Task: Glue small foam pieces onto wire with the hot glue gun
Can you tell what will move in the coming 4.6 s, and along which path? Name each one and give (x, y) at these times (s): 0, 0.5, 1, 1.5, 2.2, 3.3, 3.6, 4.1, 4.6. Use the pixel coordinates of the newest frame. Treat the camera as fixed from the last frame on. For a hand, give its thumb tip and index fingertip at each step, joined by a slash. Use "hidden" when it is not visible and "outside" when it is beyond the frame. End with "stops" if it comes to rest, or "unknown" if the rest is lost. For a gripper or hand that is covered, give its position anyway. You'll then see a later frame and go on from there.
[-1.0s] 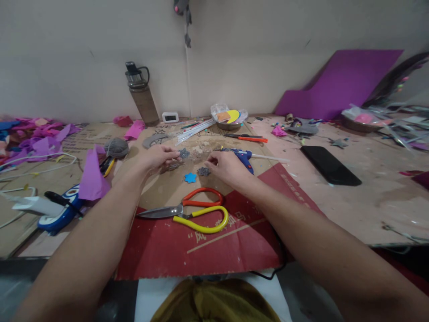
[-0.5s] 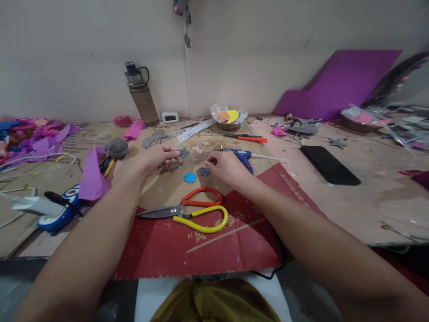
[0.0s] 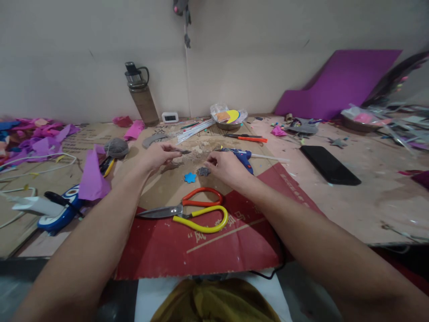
grey foam flower: (184, 152) (187, 150) (188, 150) (188, 154) (189, 164) stops
short thin grey wire: hidden hidden hidden hidden hidden (199, 152) (197, 147) (203, 143) (210, 157)
left hand: (183, 155)/(181, 153) (178, 153)/(183, 151) (178, 153)/(184, 153) (185, 156)/(184, 155) (184, 157)/(185, 153) (198, 151)/(194, 157) (184, 142)/(185, 148) (141, 126)/(140, 128) (165, 140)/(161, 137)
right hand: (206, 162)/(206, 166) (206, 163)/(206, 166) (206, 163)/(206, 167) (205, 163)/(206, 167) (207, 159)/(205, 162) (206, 147)/(209, 154) (210, 143)/(213, 150) (217, 132)/(218, 141) (218, 130)/(218, 139)

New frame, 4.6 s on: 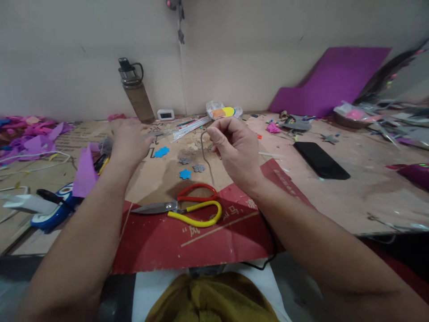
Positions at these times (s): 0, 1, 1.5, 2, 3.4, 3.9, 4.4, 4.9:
blue hot glue gun: (238, 152) (238, 152) (232, 142) (227, 135) (218, 155) stops
left hand: (160, 137)/(155, 135) (185, 152)/(178, 158) (179, 154)/(175, 159) (180, 155)/(174, 160) (186, 160)/(180, 167) stops
right hand: (210, 126)/(211, 135) (219, 139)/(220, 146) unknown

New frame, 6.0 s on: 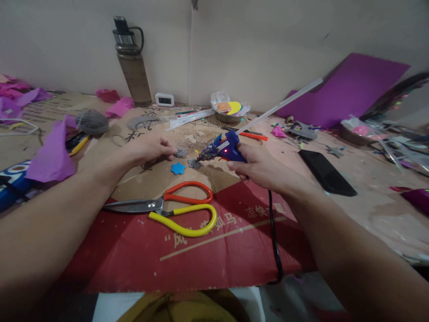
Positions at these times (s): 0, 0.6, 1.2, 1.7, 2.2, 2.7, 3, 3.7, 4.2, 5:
blue hot glue gun: (226, 147) (227, 147) (235, 140) (233, 150) (239, 153) stops
short thin grey wire: hidden hidden hidden hidden (197, 153) (195, 158) (194, 159) (192, 160) stops
left hand: (179, 153)/(171, 159) (179, 154)/(171, 159) (180, 150)/(173, 155) (191, 145)/(186, 150) (195, 147)/(188, 152) (187, 159)/(183, 161) (186, 161)/(182, 163) (183, 165)/(181, 167) stops
right hand: (226, 162)/(229, 161) (227, 161)/(230, 161) (235, 153)/(236, 154) (234, 146)/(237, 150) (205, 154)/(205, 159) (204, 161)/(205, 166) (203, 161)/(202, 166) (203, 162)/(202, 165) (201, 161)/(200, 163) (199, 162)/(200, 163)

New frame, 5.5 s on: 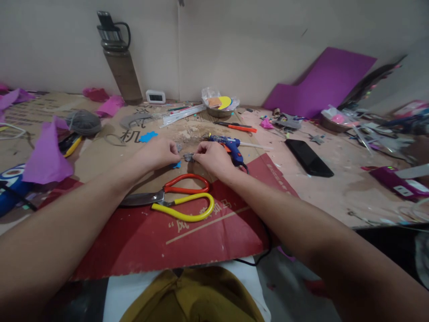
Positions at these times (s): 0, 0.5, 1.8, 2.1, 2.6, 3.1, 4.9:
left hand: (177, 160)/(175, 161) (177, 161)/(175, 162) (179, 160)/(176, 162) (178, 159)/(175, 161) (183, 158)/(184, 155) (184, 159)/(185, 158) unknown

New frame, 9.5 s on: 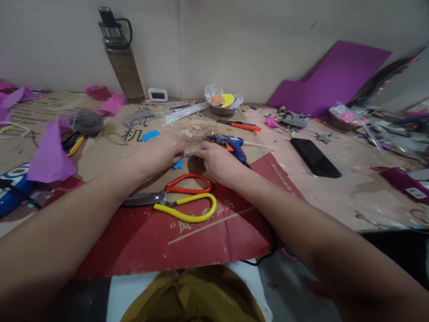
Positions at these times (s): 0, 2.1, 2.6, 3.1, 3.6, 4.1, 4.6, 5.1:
left hand: (181, 158)/(181, 161) (180, 157)/(186, 162) (182, 157)/(187, 162) (180, 157)/(186, 162) (182, 158)/(187, 161) (183, 158)/(188, 162) (178, 146)/(183, 144) (176, 141)/(174, 138)
right hand: (203, 161)/(197, 164) (201, 164)/(196, 164) (206, 156)/(192, 156) (203, 160)/(200, 162) (205, 156)/(197, 157) (206, 160)/(201, 164) (209, 153)/(209, 158) unknown

